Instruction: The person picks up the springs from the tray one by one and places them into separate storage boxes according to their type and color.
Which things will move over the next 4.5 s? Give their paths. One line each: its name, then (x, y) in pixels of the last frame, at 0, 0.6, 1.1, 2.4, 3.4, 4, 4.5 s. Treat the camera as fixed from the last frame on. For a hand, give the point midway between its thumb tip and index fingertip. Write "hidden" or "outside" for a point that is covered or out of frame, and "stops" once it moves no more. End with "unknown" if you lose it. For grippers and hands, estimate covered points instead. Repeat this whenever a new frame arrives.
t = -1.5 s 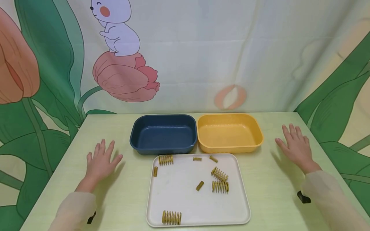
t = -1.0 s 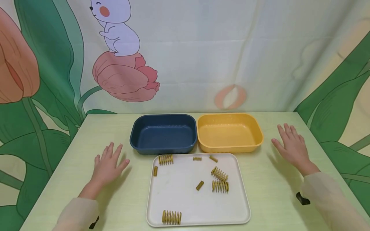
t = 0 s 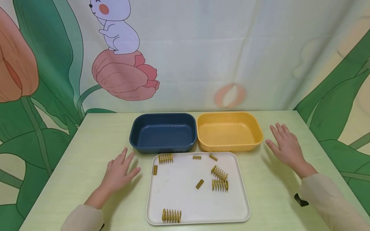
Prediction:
left hand: (138, 155) (144, 159) (149, 163) (152, 165) stops

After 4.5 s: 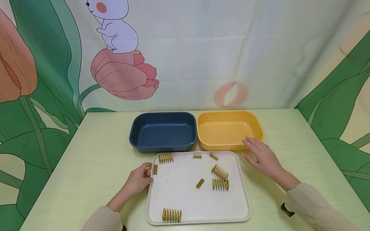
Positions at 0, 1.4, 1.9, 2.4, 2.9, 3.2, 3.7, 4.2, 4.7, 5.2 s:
right hand: (233, 145) (225, 151) (221, 151) (217, 152) (215, 153) (213, 153) (210, 154) (208, 153) stops

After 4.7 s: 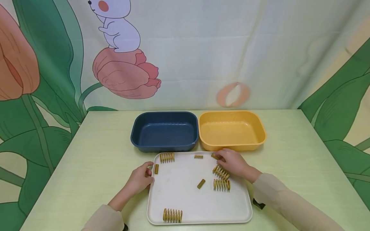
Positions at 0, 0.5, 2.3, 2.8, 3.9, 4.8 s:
small gold spring: (215, 157) (215, 157) (218, 152) (219, 147) (222, 137) (222, 133)
right hand: (208, 154) (208, 153) (212, 148) (213, 144) (216, 136) (216, 133)

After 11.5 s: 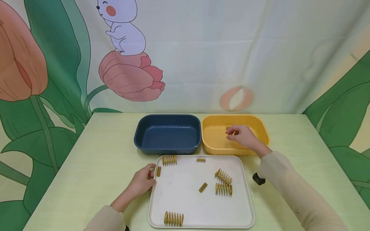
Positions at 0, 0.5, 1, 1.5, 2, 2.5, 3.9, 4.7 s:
right hand: (218, 133) (215, 136) (212, 139) (210, 142) (206, 146) (203, 150) (195, 158) (195, 157)

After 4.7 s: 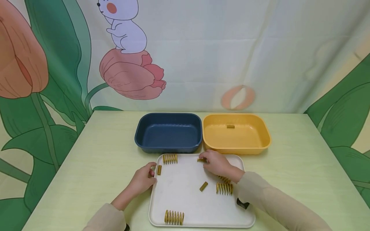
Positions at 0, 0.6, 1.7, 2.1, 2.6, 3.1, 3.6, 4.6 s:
small gold spring: (202, 160) (201, 161) (201, 160) (201, 159) (200, 158) (203, 152) (207, 147) (212, 141)
right hand: (196, 156) (196, 157) (196, 156) (196, 156) (196, 154) (199, 149) (201, 145) (206, 139)

